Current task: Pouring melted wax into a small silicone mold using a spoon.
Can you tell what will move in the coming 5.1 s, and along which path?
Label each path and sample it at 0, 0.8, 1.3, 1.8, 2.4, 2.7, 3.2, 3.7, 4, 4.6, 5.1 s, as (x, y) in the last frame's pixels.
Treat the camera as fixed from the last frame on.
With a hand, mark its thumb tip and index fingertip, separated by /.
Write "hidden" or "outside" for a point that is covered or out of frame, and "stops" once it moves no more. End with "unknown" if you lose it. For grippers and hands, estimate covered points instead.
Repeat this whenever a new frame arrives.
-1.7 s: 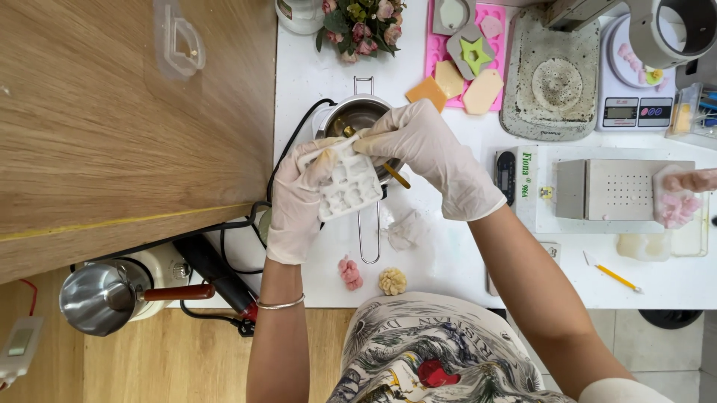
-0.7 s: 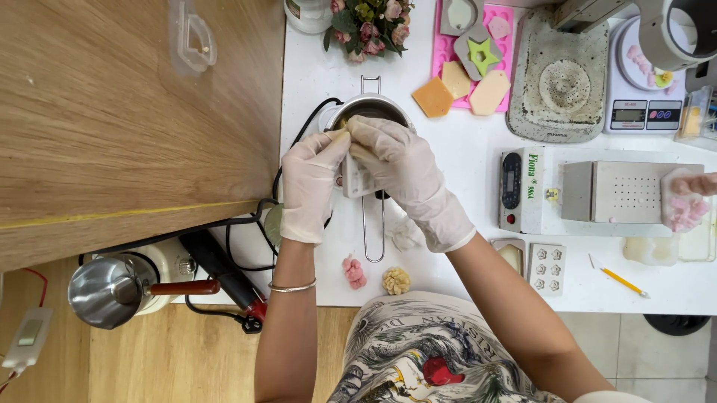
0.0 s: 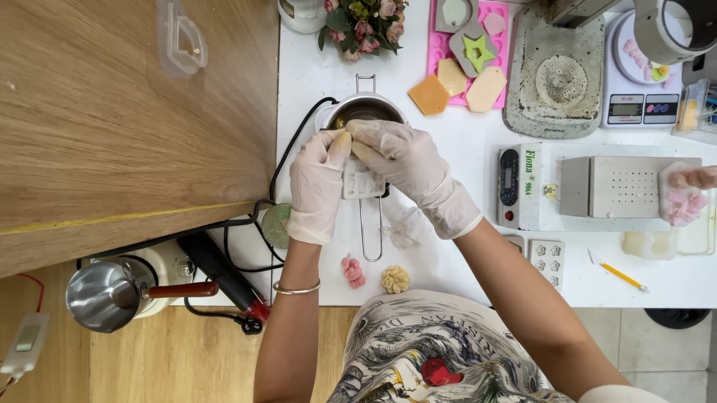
white silicone mold: (360, 171) (362, 166) (361, 165) (359, 175) (349, 170) (335, 179) (344, 258) (347, 278) (348, 276) (340, 262) (328, 240)
long gold spoon: (378, 157) (378, 157) (378, 157) (378, 157) (378, 157) (378, 157) (372, 158) (396, 149) (407, 153) (405, 160) (387, 165)
left hand: (347, 137)/(345, 136) (342, 155)/(344, 142) (357, 155)/(356, 136) (361, 164)/(361, 146) (345, 156)/(345, 147) (323, 164)/(326, 157) (333, 239)/(338, 235) (340, 259)/(344, 253) (342, 258)/(347, 252) (309, 241)/(338, 233) (273, 228)/(324, 213)
right hand: (356, 150)/(354, 129) (374, 143)/(373, 128) (377, 147)/(380, 124) (379, 155)/(382, 148) (358, 152)/(366, 144) (379, 122)/(386, 119) (386, 179)/(395, 165) (421, 142)/(413, 139) (429, 153)/(424, 152) (411, 162)/(409, 156) (409, 157)/(401, 156)

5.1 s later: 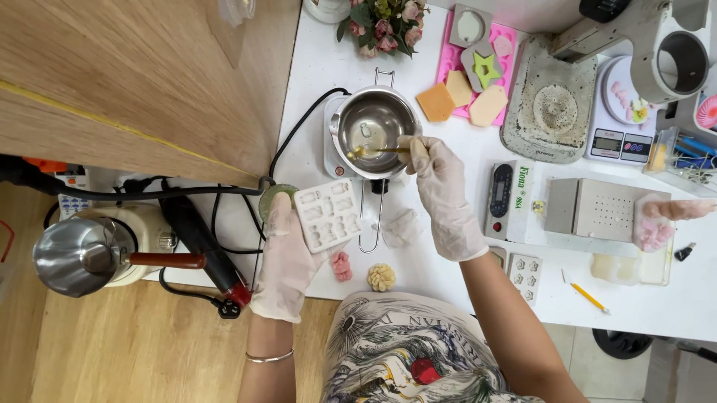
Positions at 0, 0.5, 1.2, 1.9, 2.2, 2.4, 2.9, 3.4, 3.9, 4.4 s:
white silicone mold: (328, 215) (323, 208) (316, 188) (371, 171) (372, 171) (369, 171) (332, 192) (320, 204) (356, 183) (372, 179)
long gold spoon: (392, 150) (409, 144) (402, 149) (414, 148) (422, 148) (422, 143) (399, 143) (388, 147) (415, 143) (410, 153)
left hand: (277, 195)/(326, 190) (274, 186)/(325, 179) (275, 174)/(306, 163) (299, 140)/(373, 139) (303, 140)/(375, 138) (301, 139)/(370, 138) (265, 167)/(326, 165) (263, 179)/(303, 175) (297, 147)/(361, 151) (307, 144)/(363, 151)
right hand: (415, 144)/(405, 145) (435, 137)/(422, 139) (449, 135)/(429, 143) (470, 143)/(445, 143) (477, 151)/(454, 143) (490, 136)/(462, 136) (431, 128)/(417, 136) (429, 129)/(412, 140) (475, 127)/(446, 133) (462, 150)/(439, 147)

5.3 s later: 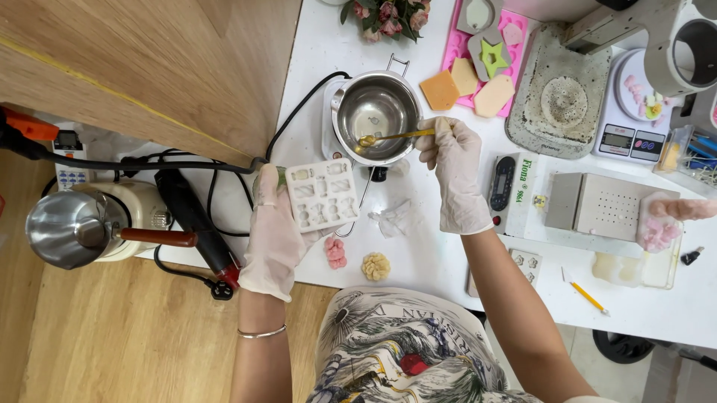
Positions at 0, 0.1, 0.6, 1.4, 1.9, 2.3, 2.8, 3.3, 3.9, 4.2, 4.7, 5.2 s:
white silicone mold: (323, 195) (324, 194) (355, 180) (369, 175) (320, 187) (323, 183) (369, 175) (379, 174) (316, 185) (320, 186) (343, 181) (371, 180)
long gold spoon: (404, 135) (401, 139) (424, 134) (420, 148) (411, 123) (410, 135) (421, 147) (421, 151) (417, 115) (404, 137) (424, 128) (413, 149)
left hand: (264, 167)/(321, 168) (267, 167)/(323, 169) (298, 148)/(354, 156) (312, 139)/(372, 145) (263, 159)/(320, 162) (263, 155)/(320, 158) (313, 135)/(377, 142) (319, 134)/(373, 143) (255, 157)/(315, 161) (259, 159)/(318, 163) (286, 149)/(338, 155) (315, 143)/(374, 150)
right hand: (441, 118)/(426, 127) (441, 120)/(423, 132) (493, 115)/(464, 126) (478, 146)/(454, 143) (446, 109)/(430, 117) (459, 119)/(439, 128) (483, 130)/(453, 137) (478, 152)/(451, 146) (455, 103)/(438, 109) (444, 115)/(426, 126) (495, 108)/(466, 118) (465, 141)/(442, 141)

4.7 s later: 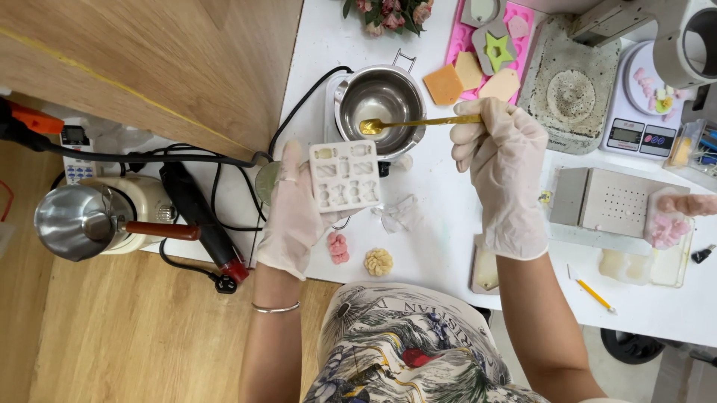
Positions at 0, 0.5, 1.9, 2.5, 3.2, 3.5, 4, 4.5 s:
white silicone mold: (345, 176) (373, 175) (333, 177) (329, 180) (331, 184) (326, 184) (340, 178) (372, 167)
long gold spoon: (426, 122) (413, 142) (400, 121) (400, 121) (387, 108) (421, 109) (423, 114) (414, 127)
left hand: (288, 145)/(340, 151) (316, 137)/(375, 145) (273, 149)/(329, 151) (267, 152)/(322, 156) (267, 158)/(322, 159) (264, 156)/(318, 157) (282, 148)/(337, 155) (316, 128)/(373, 133)
right hand: (497, 100)/(468, 112) (466, 133)/(443, 134) (386, 169)/(381, 170) (403, 166)/(413, 167) (413, 90)/(403, 93) (449, 91)/(437, 97) (476, 92)/(453, 98) (463, 111)/(438, 111)

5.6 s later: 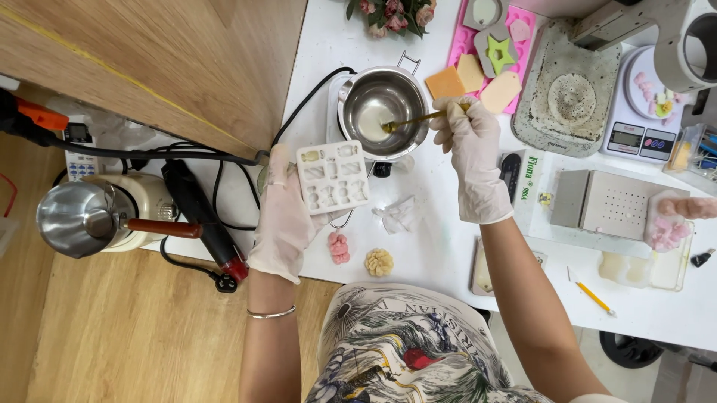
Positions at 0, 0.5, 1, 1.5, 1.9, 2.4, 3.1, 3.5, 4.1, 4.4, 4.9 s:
white silicone mold: (333, 177) (345, 174) (367, 170) (366, 169) (352, 176) (341, 177) (362, 172) stops
long gold spoon: (423, 118) (428, 117) (420, 132) (417, 140) (435, 108) (410, 131) (419, 135) (414, 142) (425, 116) (407, 131) (416, 130)
left hand: (274, 149)/(331, 154) (288, 143)/(344, 149) (311, 133)/(370, 140) (311, 131)/(369, 139) (296, 142)/(350, 150) (285, 148)/(338, 154) (308, 135)/(368, 143) (307, 135)/(365, 142) (305, 138)/(359, 146) (303, 139)/(359, 146) (311, 137)/(371, 142)
right hand: (454, 103)/(441, 105) (481, 102)/(460, 105) (471, 121)/(448, 117) (457, 142)/(439, 134) (466, 102)/(454, 99) (451, 114)/(433, 121) (470, 126)/(444, 123) (456, 142)/(438, 136) (455, 108)/(442, 108) (447, 117)/(431, 122) (472, 113)/(448, 116)

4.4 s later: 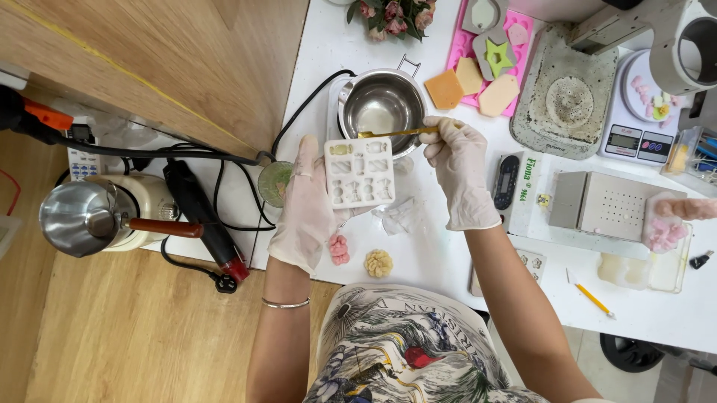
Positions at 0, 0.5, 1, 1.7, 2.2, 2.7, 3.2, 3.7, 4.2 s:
white silicone mold: (360, 172) (365, 174) (365, 174) (345, 176) (338, 175) (366, 172) stops
long gold spoon: (407, 131) (415, 129) (402, 142) (429, 107) (414, 129) (411, 129) (407, 138) (414, 139) (452, 99)
left hand: (304, 139)/(359, 146) (311, 136)/(372, 141) (312, 136)/(368, 141) (288, 145)/(341, 154) (280, 146)/(333, 151) (311, 135)/(370, 141) (310, 136)/(367, 143) (308, 136)/(365, 144) (307, 134)/(371, 142)
right hand: (447, 117)/(431, 122) (472, 112)/(447, 115) (446, 142)/(424, 133) (463, 98)/(448, 98) (457, 114)/(442, 118) (465, 113)/(439, 115) (451, 132)/(427, 126) (459, 136)/(435, 130) (511, 92)/(485, 91)

